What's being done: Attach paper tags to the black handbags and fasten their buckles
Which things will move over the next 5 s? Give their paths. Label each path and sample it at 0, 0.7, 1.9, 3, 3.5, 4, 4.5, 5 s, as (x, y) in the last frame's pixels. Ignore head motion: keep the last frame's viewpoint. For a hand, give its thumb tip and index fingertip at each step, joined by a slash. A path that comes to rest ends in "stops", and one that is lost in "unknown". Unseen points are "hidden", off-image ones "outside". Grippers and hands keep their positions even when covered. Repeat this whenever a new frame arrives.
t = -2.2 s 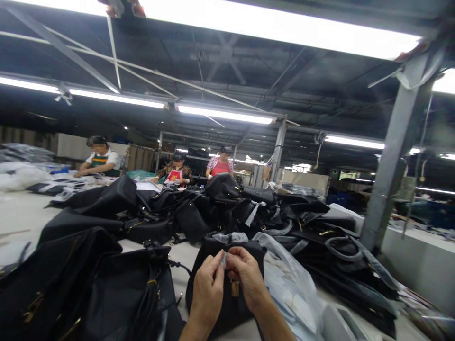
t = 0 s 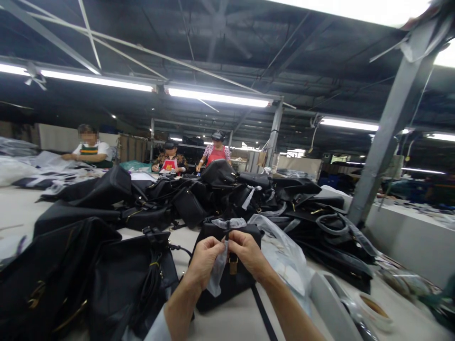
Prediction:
white paper sleeve: (218, 269) (229, 277) (224, 266) (219, 264) (224, 270) (226, 262) (223, 277) (224, 263)
left hand: (227, 244)/(220, 252) (234, 248)/(231, 251) (225, 243)/(228, 242) (227, 243)/(227, 242) (230, 242)/(230, 253) (224, 244)/(227, 259) (226, 245)/(222, 245) (221, 251)/(215, 244)
right hand: (223, 242)/(225, 247) (228, 240)/(223, 243) (346, 329)/outside outside (228, 247)/(234, 262) (226, 245)/(233, 259) (224, 252)/(229, 258) (223, 251)/(226, 256)

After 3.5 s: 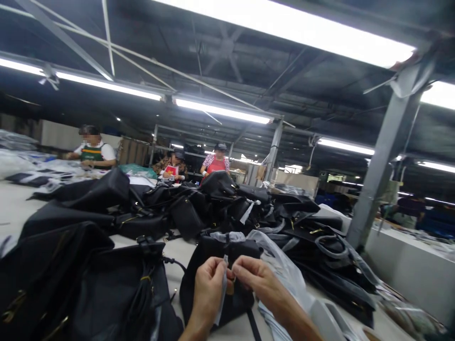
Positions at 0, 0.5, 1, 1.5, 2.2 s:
white paper sleeve: (223, 289) (224, 280) (220, 297) (222, 280) (224, 268)
left hand: (229, 258)/(229, 270) (223, 259)/(225, 276) (225, 261)/(220, 260) (220, 267)/(213, 259) (220, 276)/(227, 271)
right hand: (229, 263)/(233, 281) (224, 260)/(231, 277) (223, 269)/(227, 275) (222, 267)/(224, 273) (228, 267)/(232, 272)

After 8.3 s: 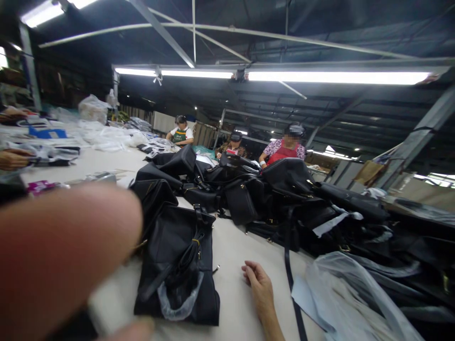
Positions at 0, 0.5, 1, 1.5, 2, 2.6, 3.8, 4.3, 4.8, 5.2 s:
black flap handbag with bundled straps: (181, 265) (181, 265) (181, 265) (180, 262) (189, 265) (189, 264) (245, 242) (222, 255) (226, 270) (232, 268)

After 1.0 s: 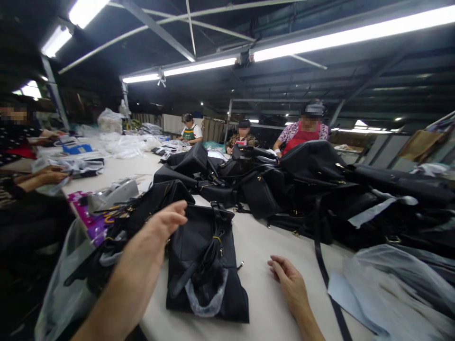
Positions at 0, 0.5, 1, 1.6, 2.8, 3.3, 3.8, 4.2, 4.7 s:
black flap handbag with bundled straps: (205, 262) (203, 257) (212, 260) (212, 259) (268, 237) (245, 249) (250, 264) (256, 263) (258, 250)
left hand: (180, 222)/(191, 219) (242, 268)/(244, 263) (209, 240)/(212, 227) (184, 284)/(207, 268) (240, 191)/(246, 199) (210, 251)/(220, 250) (234, 297)/(237, 301) (230, 239)/(223, 239) (239, 232)/(238, 227)

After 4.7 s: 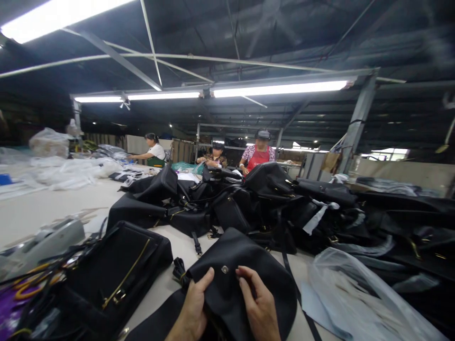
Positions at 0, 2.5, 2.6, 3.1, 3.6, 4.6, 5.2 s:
black flap handbag with bundled straps: (238, 284) (228, 338) (228, 340) (231, 338) (230, 328) (243, 295) (241, 294)
left hand: (216, 268)/(215, 261) outside/(253, 336) (217, 338)/(226, 336) (189, 302)/(201, 280) (190, 311)/(194, 314) (173, 274)/(179, 292) (195, 297)/(187, 310)
right hand: (241, 278)/(238, 271) outside outside outside/(269, 330) outside (196, 303)/(200, 310) (195, 305)/(193, 312)

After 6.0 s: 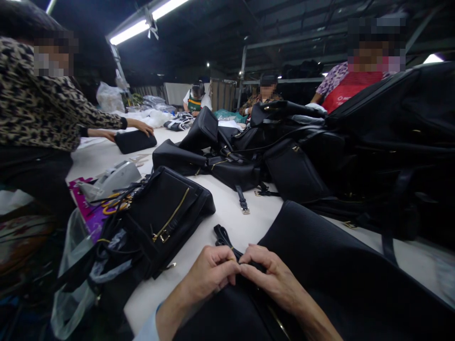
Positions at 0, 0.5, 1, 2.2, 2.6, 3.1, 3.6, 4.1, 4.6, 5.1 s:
black flap handbag with bundled straps: (313, 286) (313, 285) (310, 284) (310, 288) (311, 289) (312, 290) (314, 293) (314, 296) (321, 309) (323, 311)
left hand: (239, 267)/(232, 274) (232, 260)/(231, 267) (236, 263)/(227, 278) (224, 256)/(224, 266) (229, 261)/(236, 256) (232, 263)/(242, 265) (228, 257)/(235, 265) (223, 257)/(232, 261) (226, 254)/(234, 264) (228, 229)/(226, 241)

